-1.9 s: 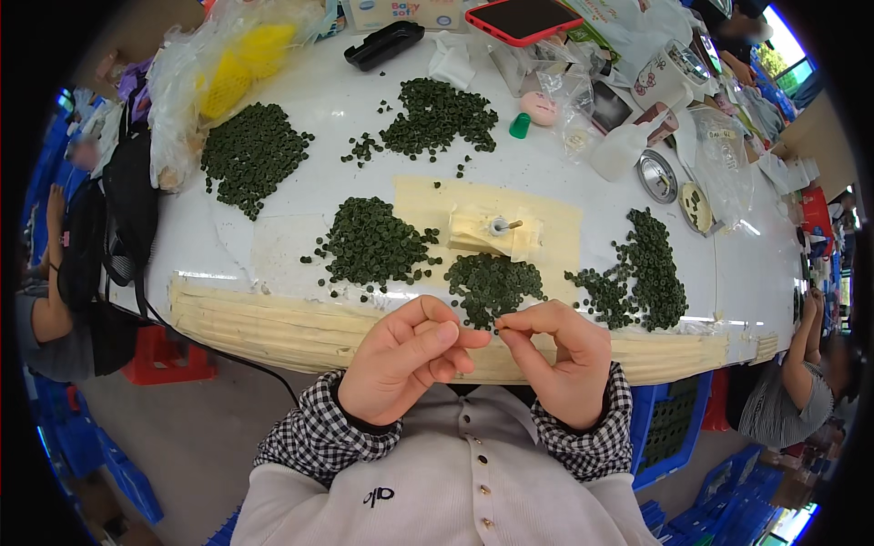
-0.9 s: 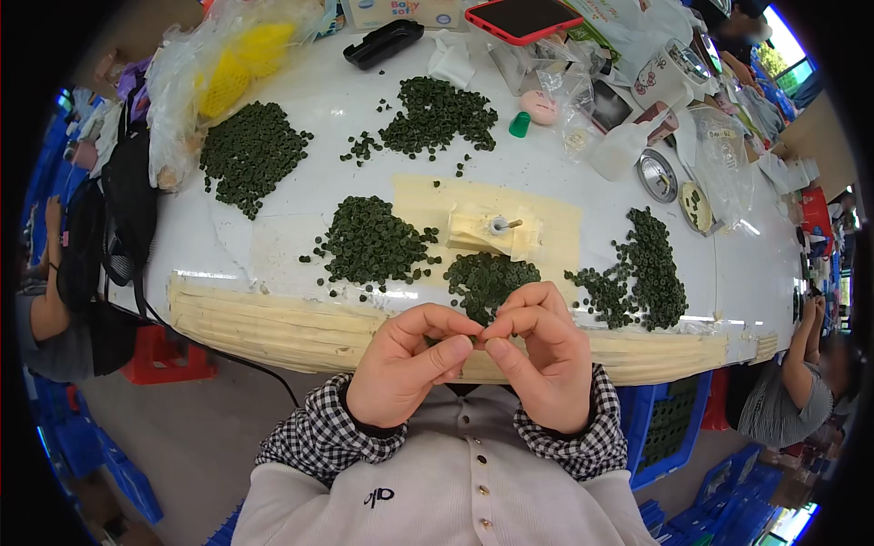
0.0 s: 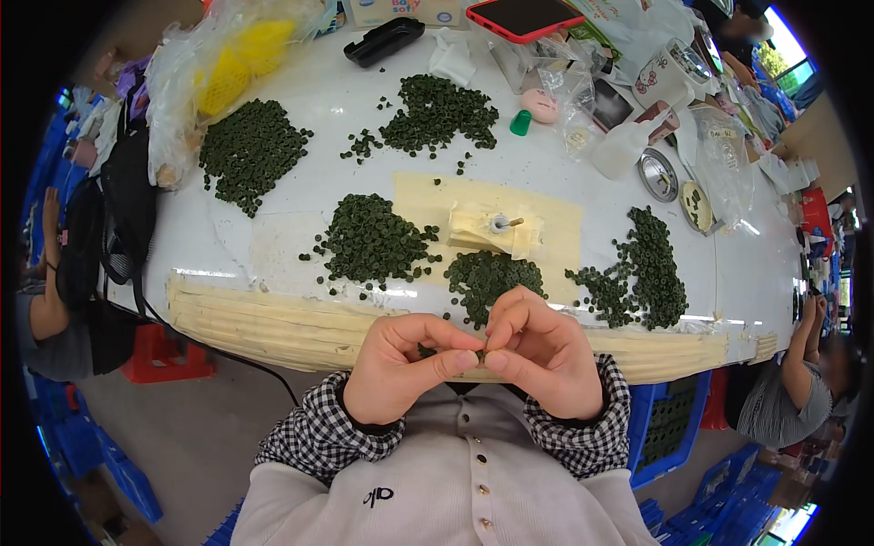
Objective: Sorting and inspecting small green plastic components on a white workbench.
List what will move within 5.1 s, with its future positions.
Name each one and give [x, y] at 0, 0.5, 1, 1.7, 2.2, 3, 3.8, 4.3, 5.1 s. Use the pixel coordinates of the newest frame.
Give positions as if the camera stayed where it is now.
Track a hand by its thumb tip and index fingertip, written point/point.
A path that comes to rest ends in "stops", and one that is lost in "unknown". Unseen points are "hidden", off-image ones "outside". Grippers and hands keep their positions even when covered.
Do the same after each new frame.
small green plastic component: [481, 355] [480, 344] [481, 342] [477, 379] [476, 364] [474, 346] hidden hidden hidden
left hand: [466, 359]/[475, 345] [464, 352]/[474, 338] [467, 346]/[476, 330] [465, 380]/[468, 371] [463, 367]/[471, 366] [461, 355]/[467, 346] [326, 277]/[329, 250] [358, 279]/[392, 273] [417, 309]/[441, 306]
right hand: [493, 362]/[492, 347] [489, 350]/[491, 335] [488, 347]/[493, 332] [485, 385]/[493, 370] [488, 370]/[496, 358] [486, 352]/[488, 340] [497, 327]/[503, 318] [508, 317]/[514, 310] [512, 330]/[508, 317]

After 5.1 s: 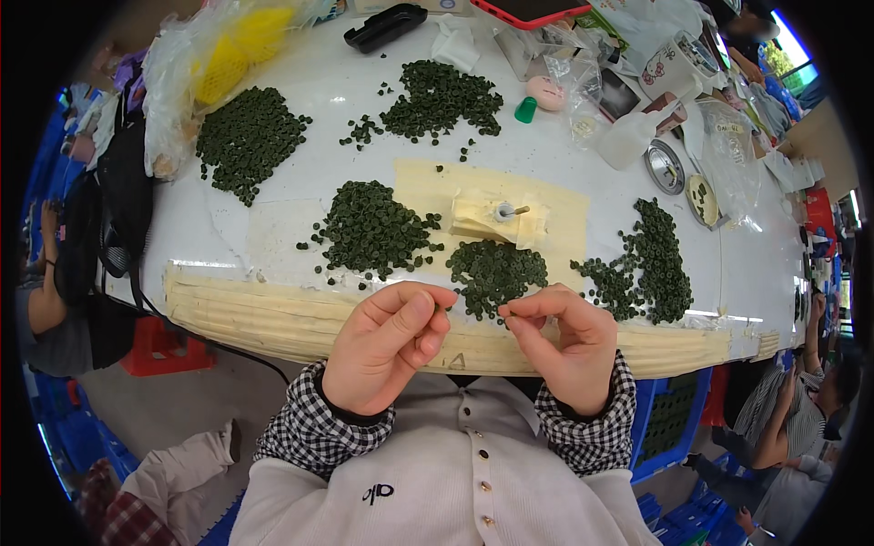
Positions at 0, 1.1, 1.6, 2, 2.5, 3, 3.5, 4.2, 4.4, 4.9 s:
small green plastic component: [448, 308] [472, 330] [475, 336] [479, 328] [477, 323] [477, 327] [481, 332] [485, 333] [482, 337] [381, 275]
left hand: [417, 299]/[443, 296] [452, 327]/[464, 318] [459, 328]/[470, 327] [460, 327]/[472, 323] [459, 330]/[475, 314] [461, 329]/[469, 317] [465, 335]/[472, 334] [469, 338]/[475, 332] [466, 339]/[473, 336] [370, 276]/[378, 275]
right hand: [515, 322]/[512, 308] [483, 340]/[487, 328] [481, 344]/[491, 325] [485, 334]/[494, 322] [488, 330]/[494, 318] [486, 335]/[492, 322] [489, 337]/[498, 325] [496, 341]/[497, 328] [489, 344]/[493, 332] [529, 308]/[534, 300]

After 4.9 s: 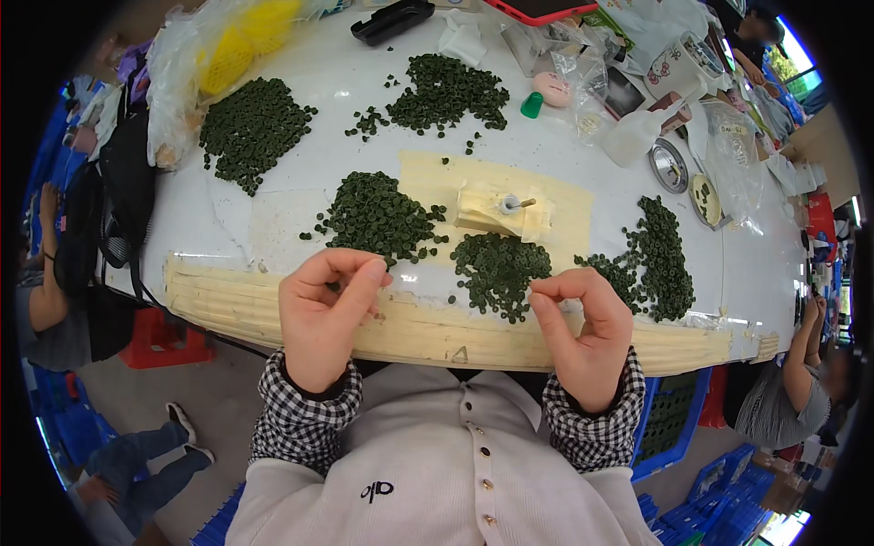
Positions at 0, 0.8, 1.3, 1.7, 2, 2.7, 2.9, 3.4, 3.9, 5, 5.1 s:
small green plastic component: hidden hidden [460, 310] [476, 320] [477, 322] [479, 321] [478, 323] [482, 334] [481, 327] hidden hidden
left hand: [373, 267]/[380, 266] [342, 267]/[383, 261] [438, 308]/[467, 295] [455, 323]/[473, 306] [459, 326]/[470, 314] [459, 319]/[473, 309] [461, 319]/[477, 312] [470, 332]/[484, 329] [467, 332]/[478, 323] [384, 270]/[421, 260] [384, 277]/[427, 287]
right hand: [533, 302]/[538, 294] [498, 314]/[509, 302] [500, 322]/[510, 316] [490, 318]/[494, 318] [487, 319]/[494, 318] [497, 324]/[500, 311] [491, 332]/[496, 320] [497, 338]/[500, 325] [494, 333]/[496, 321] [501, 306]/[509, 296] [506, 303]/[515, 295]

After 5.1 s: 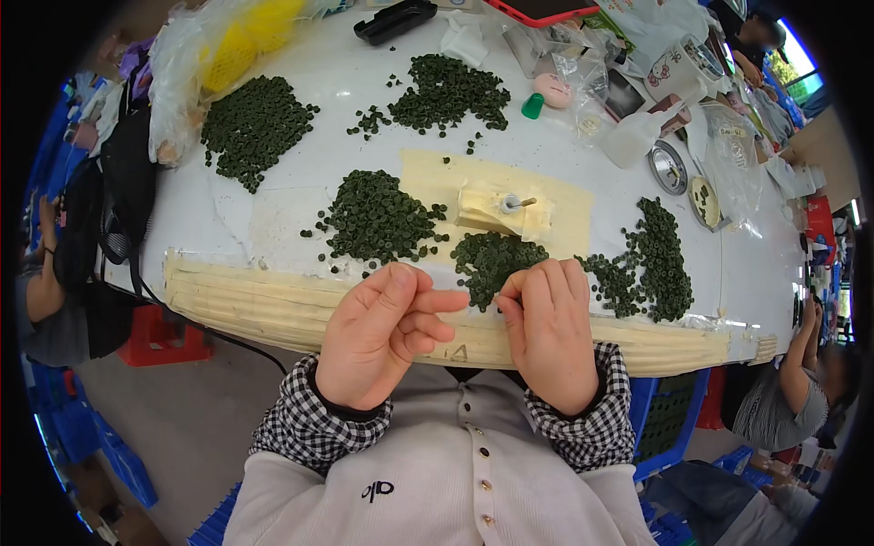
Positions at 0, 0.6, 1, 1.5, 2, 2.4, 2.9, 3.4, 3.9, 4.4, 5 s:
left hand: [385, 274]/[428, 284] [453, 293]/[483, 289] [459, 308]/[482, 300] [468, 321]/[479, 295] [473, 328]/[479, 306] [474, 330]/[482, 315] [476, 324]/[496, 316] [469, 318]/[488, 305] [470, 320]/[485, 302] [472, 325]/[486, 308] [468, 327]/[477, 307]
right hand: [505, 302]/[514, 294] [520, 310]/[521, 311] [502, 315]/[503, 316] [502, 314]/[506, 315] [498, 318]/[503, 302] [497, 326]/[496, 307] [499, 325]/[498, 302] [499, 318]/[502, 301] [499, 318]/[504, 301] [498, 320]/[504, 306] [498, 320]/[502, 309]

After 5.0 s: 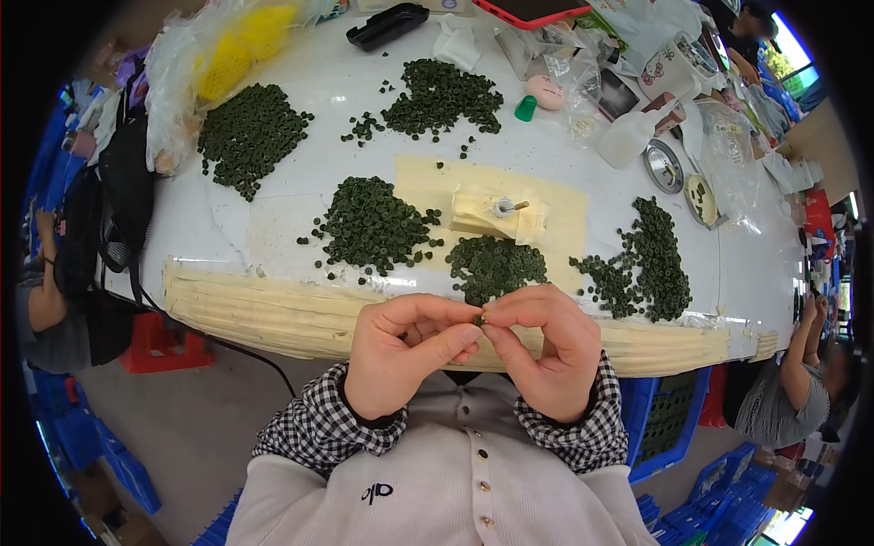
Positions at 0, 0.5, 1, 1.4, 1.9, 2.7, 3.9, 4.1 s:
small green plastic component: [479, 319] [476, 325] [472, 276] [456, 251] [455, 250] [463, 282] hidden hidden
left hand: [464, 331]/[473, 311] [462, 331]/[472, 319] [462, 284]/[467, 274] [441, 260]/[455, 250] [441, 259]/[455, 248] [451, 293]/[459, 277] [431, 266]/[441, 240] [436, 257]/[441, 241]
right hand: [493, 324]/[497, 314] [493, 326]/[497, 316] [501, 291]/[504, 272] [526, 314]/[532, 304] [461, 382]/[451, 367] [462, 327]/[460, 310] [556, 308]/[563, 299] [561, 304]/[571, 292]

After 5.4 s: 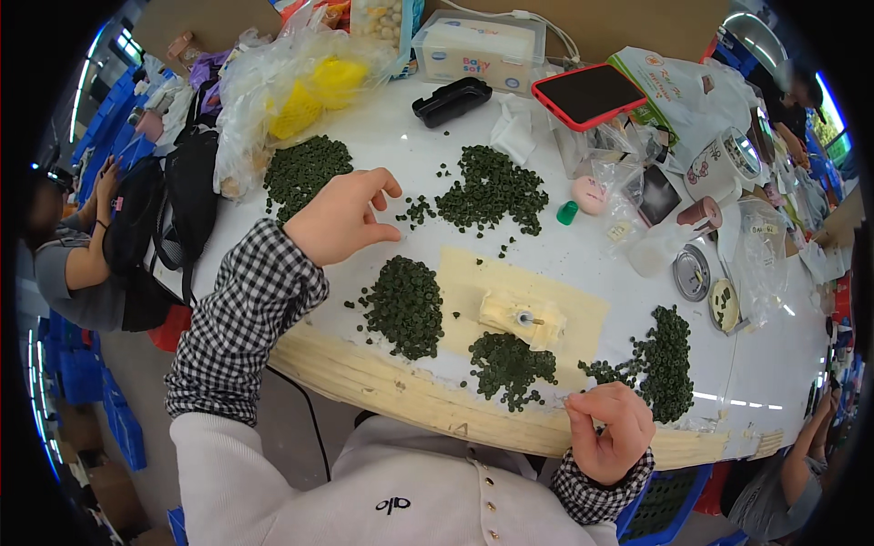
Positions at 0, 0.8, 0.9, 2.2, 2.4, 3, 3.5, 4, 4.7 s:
bunch of small green plastic components: [415, 212] [446, 199] [447, 199] [402, 256] [469, 356] [448, 367] hidden hidden hidden
left hand: [392, 237]/[393, 198] [449, 212]/[447, 199] [449, 212]/[448, 198] [379, 252]/[401, 243] [450, 349]/[475, 337] [460, 320]/[458, 356] [348, 224]/[347, 254] [344, 228]/[343, 261] [352, 230]/[363, 246]
right hand: [568, 402]/[578, 397] [567, 401]/[576, 392] [567, 401]/[576, 392] [571, 394]/[581, 385] [540, 404]/[547, 393] [520, 398]/[508, 367] [486, 275]/[465, 235] [468, 226]/[477, 210] [474, 189]/[504, 180]

